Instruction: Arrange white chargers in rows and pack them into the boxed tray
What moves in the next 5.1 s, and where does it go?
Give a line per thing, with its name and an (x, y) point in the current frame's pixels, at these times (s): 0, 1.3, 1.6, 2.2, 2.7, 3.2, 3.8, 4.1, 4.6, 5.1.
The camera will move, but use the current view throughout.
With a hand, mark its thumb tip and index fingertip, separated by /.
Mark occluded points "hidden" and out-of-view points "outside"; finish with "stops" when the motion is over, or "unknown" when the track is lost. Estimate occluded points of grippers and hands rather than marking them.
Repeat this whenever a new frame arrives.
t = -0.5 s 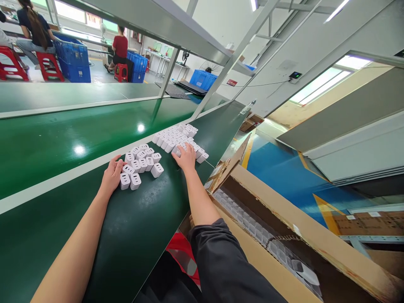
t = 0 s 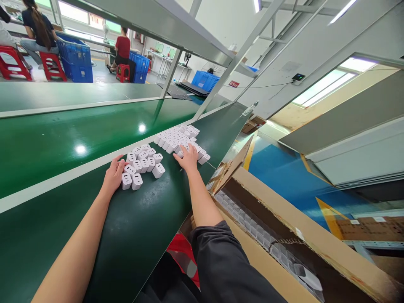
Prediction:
white charger: (158, 170) (171, 159) (171, 157) (171, 153) hidden hidden hidden hidden hidden hidden
white charger: (158, 157) (158, 157) (158, 157) (158, 157) (157, 160) (157, 168) (180, 169) (189, 165) (191, 161) hidden
right hand: (175, 152)/(180, 146) (170, 152)/(174, 149) (173, 158)/(173, 153) (167, 155)/(165, 147) (158, 163)/(154, 155) (157, 170)/(153, 161) (182, 172)/(179, 162) (191, 167)/(192, 159) (190, 166)/(193, 157) (178, 162)/(184, 149)

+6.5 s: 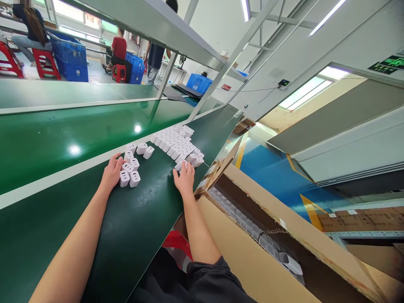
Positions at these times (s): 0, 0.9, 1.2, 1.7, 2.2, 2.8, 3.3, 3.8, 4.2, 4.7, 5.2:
white charger: (148, 152) (147, 153) (155, 157) (167, 163) (181, 170) hidden hidden hidden hidden hidden hidden
white charger: (129, 157) (129, 157) (129, 157) (129, 157) (129, 157) (129, 157) (129, 157) (130, 157) (131, 156) (134, 153) (138, 148)
left hand: (121, 158)/(121, 154) (121, 158)/(121, 155) (120, 158)/(120, 155) (116, 154)/(115, 150) (183, 177)/(186, 162) (187, 174)/(195, 165) (192, 170)/(196, 161) (156, 146)/(154, 136) (133, 158)/(125, 148) (136, 154)/(130, 142) (139, 150)/(135, 139)
right hand: (177, 169)/(183, 161) (146, 159)/(149, 146) (138, 158)/(140, 146) (162, 173)/(162, 162) (141, 151)/(137, 142) (135, 154)/(133, 145) (134, 155)/(133, 145) unknown

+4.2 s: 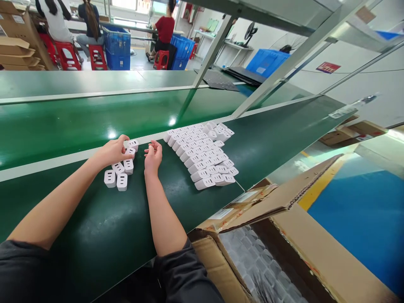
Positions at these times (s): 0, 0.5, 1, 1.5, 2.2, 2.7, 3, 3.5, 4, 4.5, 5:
white charger: (132, 145) (134, 143) (143, 138) (169, 136) hidden hidden hidden hidden hidden hidden hidden
white charger: (129, 153) (133, 149) (143, 144) (167, 141) hidden hidden hidden hidden hidden hidden hidden
white charger: (128, 166) (128, 166) (128, 166) (128, 166) (128, 166) (130, 166) (131, 166) (133, 166) (143, 164) (157, 149) (160, 143)
white charger: (118, 168) (118, 168) (118, 168) (118, 168) (118, 168) hidden hidden hidden hidden (159, 143) hidden
left hand: (133, 156)/(129, 142) (137, 151)/(135, 136) (145, 147)/(145, 134) (170, 145)/(167, 125) (123, 165)/(121, 152) unknown
right hand: (151, 147)/(151, 141) (150, 147)/(149, 141) (154, 146)/(152, 142) (177, 148)/(175, 144) (168, 144)/(166, 141) (160, 143)/(160, 137) (158, 143)/(159, 137) (165, 143)/(164, 140) (174, 146)/(173, 142) stops

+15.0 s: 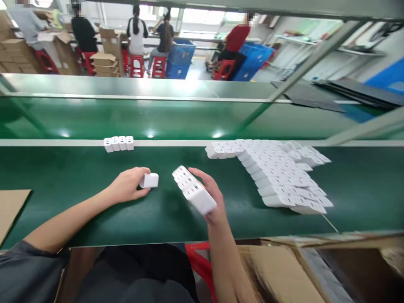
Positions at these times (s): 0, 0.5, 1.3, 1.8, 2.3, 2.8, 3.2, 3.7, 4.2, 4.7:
white charger: (150, 180) (109, 167) (110, 168) (106, 170) (102, 169) (97, 169) stops
row of four white chargers: (193, 189) (133, 161) (135, 163) (132, 165) (128, 171) (126, 179) (122, 176) (124, 177) (122, 179) (118, 179)
left hand: (148, 187)/(149, 176) (115, 173)/(114, 164) (114, 176)/(115, 159) (119, 181)/(118, 163) (124, 185)/(122, 163) (125, 187)/(127, 167) (125, 180)/(123, 171) (129, 184)/(125, 175) (129, 189)/(124, 171) (111, 146)/(107, 131)
right hand: (199, 188)/(193, 171) (136, 155)/(128, 155) (138, 154)/(131, 155) (135, 155)/(127, 158) (128, 161)/(120, 159) (122, 174)/(114, 163) (132, 173)/(124, 163) (130, 172)/(129, 164) (128, 185)/(125, 171) (126, 148)/(125, 137)

